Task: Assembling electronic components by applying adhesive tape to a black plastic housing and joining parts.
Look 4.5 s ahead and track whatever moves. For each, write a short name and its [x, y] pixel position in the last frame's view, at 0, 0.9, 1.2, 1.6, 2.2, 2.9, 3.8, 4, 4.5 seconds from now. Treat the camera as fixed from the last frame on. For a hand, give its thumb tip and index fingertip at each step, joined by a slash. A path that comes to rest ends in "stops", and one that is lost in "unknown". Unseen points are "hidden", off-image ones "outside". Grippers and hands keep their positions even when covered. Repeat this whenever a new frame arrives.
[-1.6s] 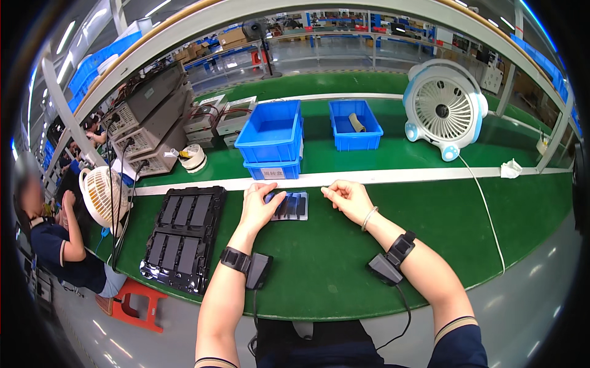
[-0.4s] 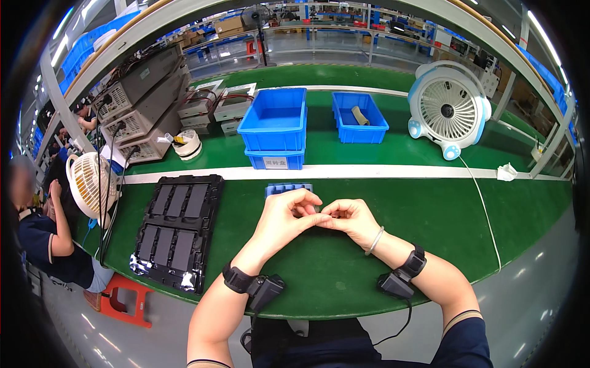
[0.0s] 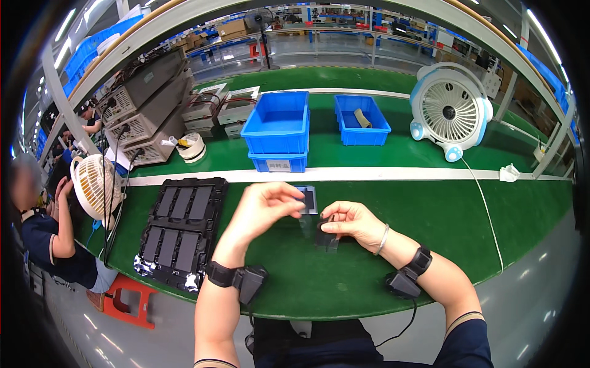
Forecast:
flat black rectangular battery housing: [167, 201] [167, 201] [167, 201] [168, 200] [151, 199] [274, 286] [271, 299] stops
black adhesive tape piece on clear film: [326, 234] [334, 276] stops
small clear release liner: [301, 206] [253, 209] stops
left hand: [296, 204]/[298, 197] [224, 168]/[219, 162] [168, 202]/[157, 197] [170, 202]/[158, 198] [160, 201]/[156, 201] [270, 281]/[266, 266] [264, 279]/[264, 271] [259, 275]/[260, 273] [257, 266]/[260, 264]
right hand: [322, 229]/[322, 220] [324, 223]/[331, 222] [320, 220]/[327, 220] [321, 220]/[327, 221] [320, 219]/[325, 220] [277, 282]/[273, 270] [277, 287]/[275, 274] [276, 281]/[275, 268] [278, 277]/[272, 261]

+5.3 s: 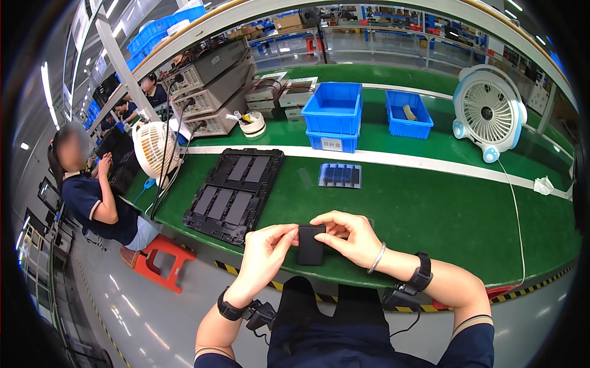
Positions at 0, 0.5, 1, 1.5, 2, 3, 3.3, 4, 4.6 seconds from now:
flat black rectangular battery housing: [312, 245] [311, 245] [314, 242] [314, 245] [312, 249] [314, 242] [314, 242] [297, 249] [323, 254]
black adhesive tape piece on clear film: [371, 224] [371, 224] [371, 224] [371, 224] [371, 224] hidden hidden [360, 229] [355, 242]
left hand: [292, 231]/[297, 225] [293, 234]/[294, 230] [306, 238]/[307, 221] [308, 242]/[306, 221] [298, 236]/[299, 232] [298, 239]/[319, 232] [299, 243]/[321, 235] [294, 265]/[297, 241] [318, 272]/[330, 255]
right hand: [319, 238]/[315, 224] [319, 241]/[312, 227] [324, 236]/[315, 219] [323, 237]/[317, 224] [319, 243]/[319, 231] [326, 231]/[328, 211] [325, 231]/[327, 224] [368, 237]/[359, 228] [369, 278]/[353, 263]

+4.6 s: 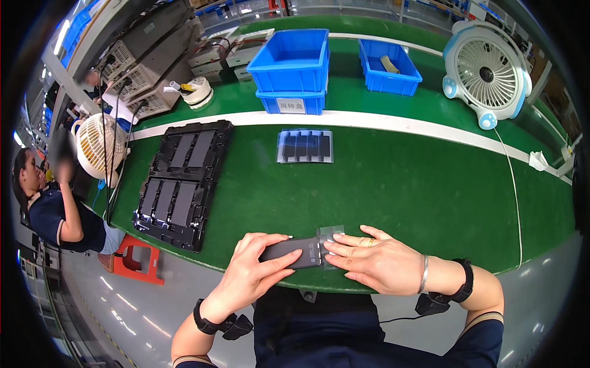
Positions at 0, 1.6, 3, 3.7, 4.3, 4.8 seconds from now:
flat black rectangular battery housing: [291, 253] [292, 257] [285, 244] [276, 273] [276, 247] [262, 258]
black adhesive tape piece on clear film: [330, 246] hidden [323, 236] [263, 238] [271, 227] [238, 224]
left hand: [289, 274]/[300, 254] [290, 277]/[302, 257] [283, 264]/[290, 238] [273, 262]/[271, 243] [278, 244]/[274, 231] [257, 248]/[256, 239]

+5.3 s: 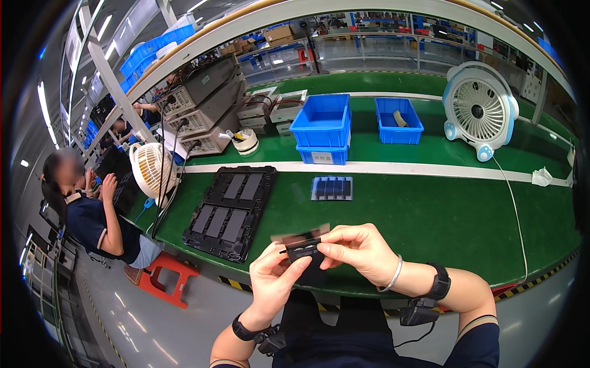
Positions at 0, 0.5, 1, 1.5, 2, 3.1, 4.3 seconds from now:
black adhesive tape piece on clear film: [301, 239] [317, 235] [327, 235] [326, 237] [325, 237] [327, 248] hidden
clear carrier film strip: hidden hidden hidden hidden hidden [326, 237] [376, 227]
right hand: [322, 249]/[315, 244] [314, 270]/[323, 261] [321, 262]/[322, 256] [320, 260]/[323, 256] [321, 258]/[323, 256] [327, 234]/[321, 233] [323, 262]/[302, 246]

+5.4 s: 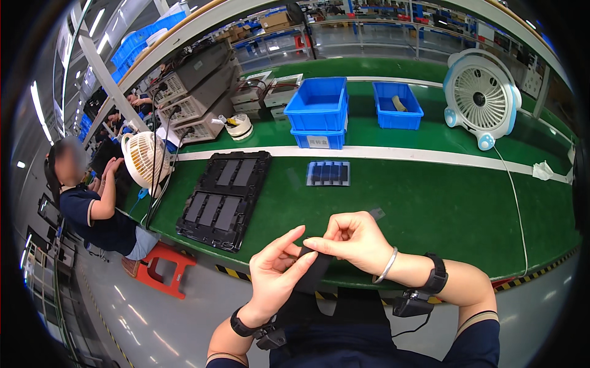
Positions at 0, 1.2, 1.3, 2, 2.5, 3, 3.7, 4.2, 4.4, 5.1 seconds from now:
flat black rectangular battery housing: [313, 270] [294, 259] [294, 260] [288, 264] [288, 265] [295, 261] [295, 262] [292, 253] [297, 255] [290, 257]
left hand: [308, 256]/[300, 226] [289, 239]/[282, 222] [288, 238]/[283, 223] [285, 243]/[275, 229] [281, 245]/[269, 235] [290, 247]/[272, 232] [286, 241]/[281, 231] [286, 245]/[263, 232] [293, 250]/[268, 234] [296, 253]/[277, 240]
right hand: [312, 242]/[329, 251] [314, 253]/[306, 231] [315, 254]/[310, 238] [329, 250]/[319, 242] [327, 254]/[317, 251] [316, 251]/[304, 236] [323, 245]/[322, 226] [319, 245]/[306, 227] [318, 249]/[298, 231] [315, 259]/[297, 241]

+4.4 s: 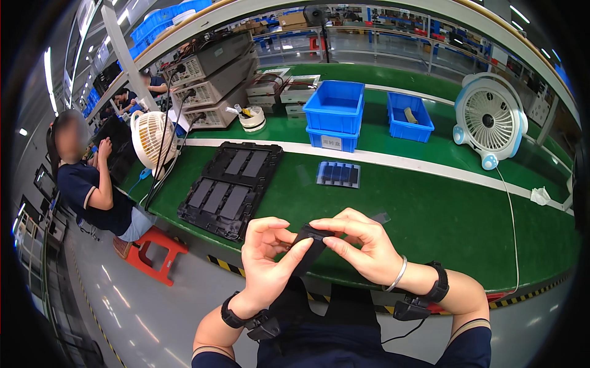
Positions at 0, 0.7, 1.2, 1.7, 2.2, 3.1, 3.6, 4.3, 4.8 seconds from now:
left hand: [305, 243]/[283, 224] [306, 247]/[293, 231] [305, 247]/[293, 233] [313, 252]/[310, 245] [316, 252]/[315, 247] [307, 247]/[305, 231] [309, 251]/[307, 232] [316, 262]/[302, 232] [314, 255]/[310, 239]
right hand: [331, 244]/[314, 224] [325, 254]/[312, 234] [327, 255]/[313, 234] [328, 247]/[322, 237] [329, 247]/[322, 237] [330, 249]/[318, 233] [330, 250]/[317, 237] [325, 252]/[318, 247] [330, 242]/[325, 233]

